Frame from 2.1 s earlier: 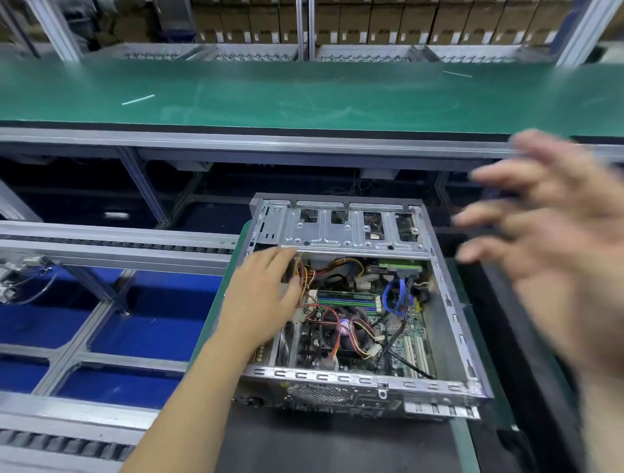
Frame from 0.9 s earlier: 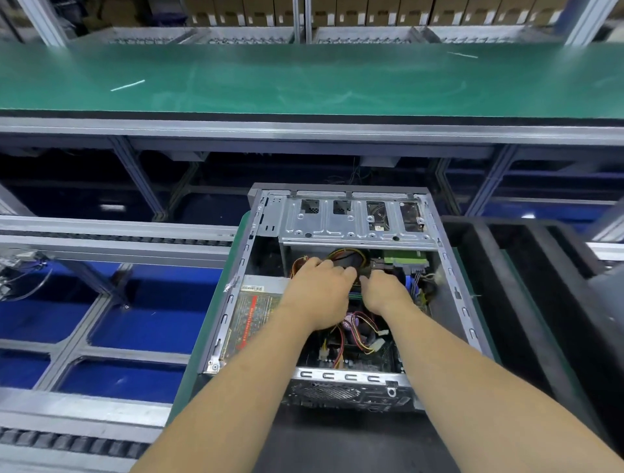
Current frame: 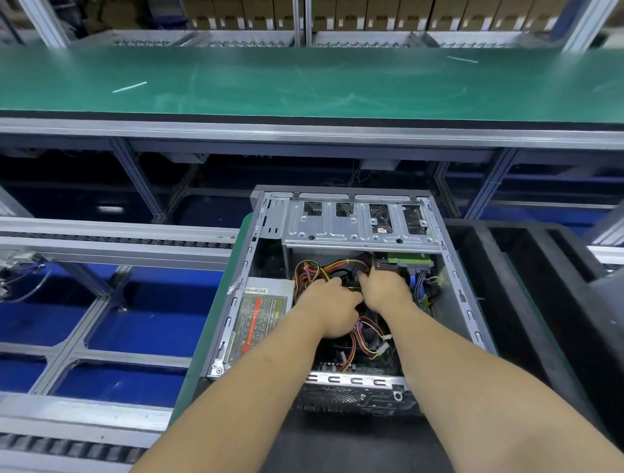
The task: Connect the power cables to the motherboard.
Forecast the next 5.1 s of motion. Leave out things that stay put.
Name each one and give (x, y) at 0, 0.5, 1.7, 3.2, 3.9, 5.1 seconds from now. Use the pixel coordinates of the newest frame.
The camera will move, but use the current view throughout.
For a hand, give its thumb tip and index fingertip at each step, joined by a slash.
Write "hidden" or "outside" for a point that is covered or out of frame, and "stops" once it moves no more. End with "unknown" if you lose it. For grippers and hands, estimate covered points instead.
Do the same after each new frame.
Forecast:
right hand: (363, 272)/(372, 286) (378, 272)/(379, 289) (382, 277)/(384, 284) (381, 278)/(384, 288) (388, 277)/(387, 279) (372, 271)/(379, 286)

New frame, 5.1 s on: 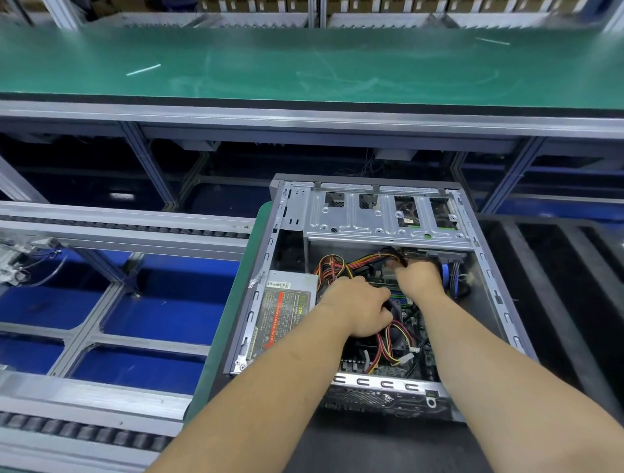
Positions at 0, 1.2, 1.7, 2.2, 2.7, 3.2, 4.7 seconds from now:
right hand: (393, 266)/(401, 282) (405, 272)/(408, 283) (403, 272)/(406, 284) (401, 277)/(405, 289) (401, 272)/(404, 285) stops

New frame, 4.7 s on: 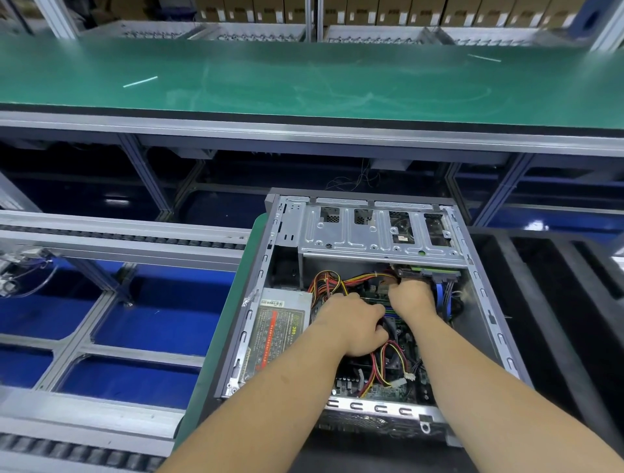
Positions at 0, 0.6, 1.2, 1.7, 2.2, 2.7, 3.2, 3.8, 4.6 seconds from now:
right hand: (396, 286)/(400, 304) (396, 291)/(399, 302) (398, 292)/(401, 303) (398, 292)/(400, 301) (395, 288)/(400, 301) (395, 285)/(400, 296) (402, 285)/(396, 298) (392, 286)/(397, 300) (382, 292)/(385, 304)

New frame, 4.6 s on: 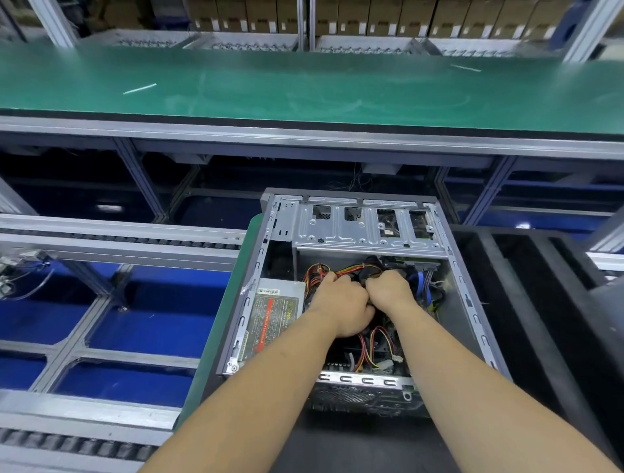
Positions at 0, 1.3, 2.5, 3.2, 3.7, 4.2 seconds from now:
bundle of red, yellow and black power cables: (353, 273) (344, 287) (356, 283) (352, 275) (354, 275) (357, 278)
left hand: (370, 302)/(358, 305) (329, 292)/(343, 288) (354, 261)/(350, 267) (330, 263)/(337, 261) (346, 258)/(339, 264) (346, 272)/(337, 282)
right hand: (371, 283)/(373, 294) (349, 289)/(342, 282) (348, 291)/(357, 303) (368, 286)/(388, 306) (369, 281)/(374, 293) (368, 281)/(369, 291)

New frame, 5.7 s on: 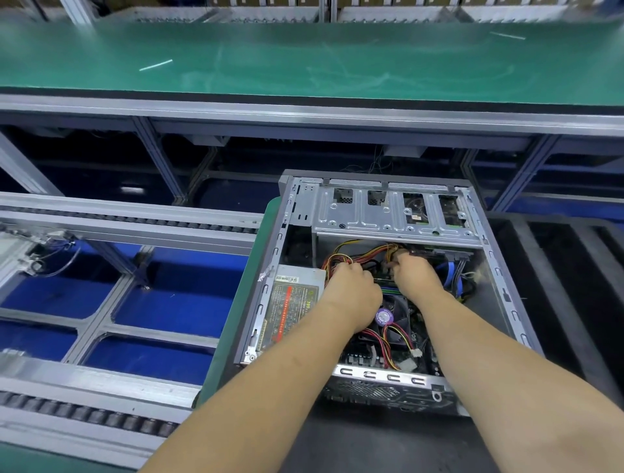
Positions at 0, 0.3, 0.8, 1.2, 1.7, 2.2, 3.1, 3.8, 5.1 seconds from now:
bundle of red, yellow and black power cables: (366, 261) (366, 261) (366, 260) (366, 260) (366, 259) (365, 259) (374, 278) (391, 282) (405, 273)
left hand: (363, 294)/(364, 284) (364, 295)/(364, 283) (364, 295)/(364, 284) (366, 294)/(365, 283) (366, 295)/(365, 282) (366, 295)/(365, 283) (397, 330)/(383, 323) (388, 294)/(381, 294) (382, 269)/(391, 257)
right hand: (400, 265)/(399, 267) (399, 264)/(397, 261) (401, 266)/(400, 262) (400, 266)/(397, 263) (401, 268)/(397, 266) (399, 269)/(400, 267) (383, 278)/(386, 288) (389, 259)/(382, 275) (395, 260)/(386, 249)

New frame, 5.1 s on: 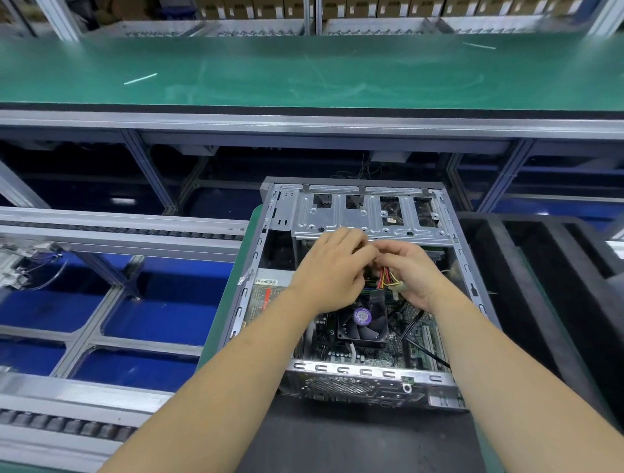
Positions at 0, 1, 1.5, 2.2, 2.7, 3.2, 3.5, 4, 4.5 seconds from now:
bundle of red, yellow and black power cables: (380, 273) (386, 241) (388, 247) (357, 264) (354, 264) (360, 265) (360, 267) (350, 260) (344, 257)
left hand: (357, 270)/(366, 258) (335, 257)/(356, 242) (374, 261)/(365, 257) (332, 272)/(331, 266) (347, 273)/(331, 256) (349, 273)/(320, 260) (358, 280)/(323, 272) (352, 262)/(330, 263) (323, 265)/(353, 260)
right hand: (371, 261)/(362, 251) (405, 232)/(394, 228) (389, 247)/(389, 238) (344, 278)/(353, 264) (355, 274)/(362, 274) (380, 250)/(381, 272) (385, 285)/(384, 284) (355, 268)/(370, 269) (354, 259)/(356, 249)

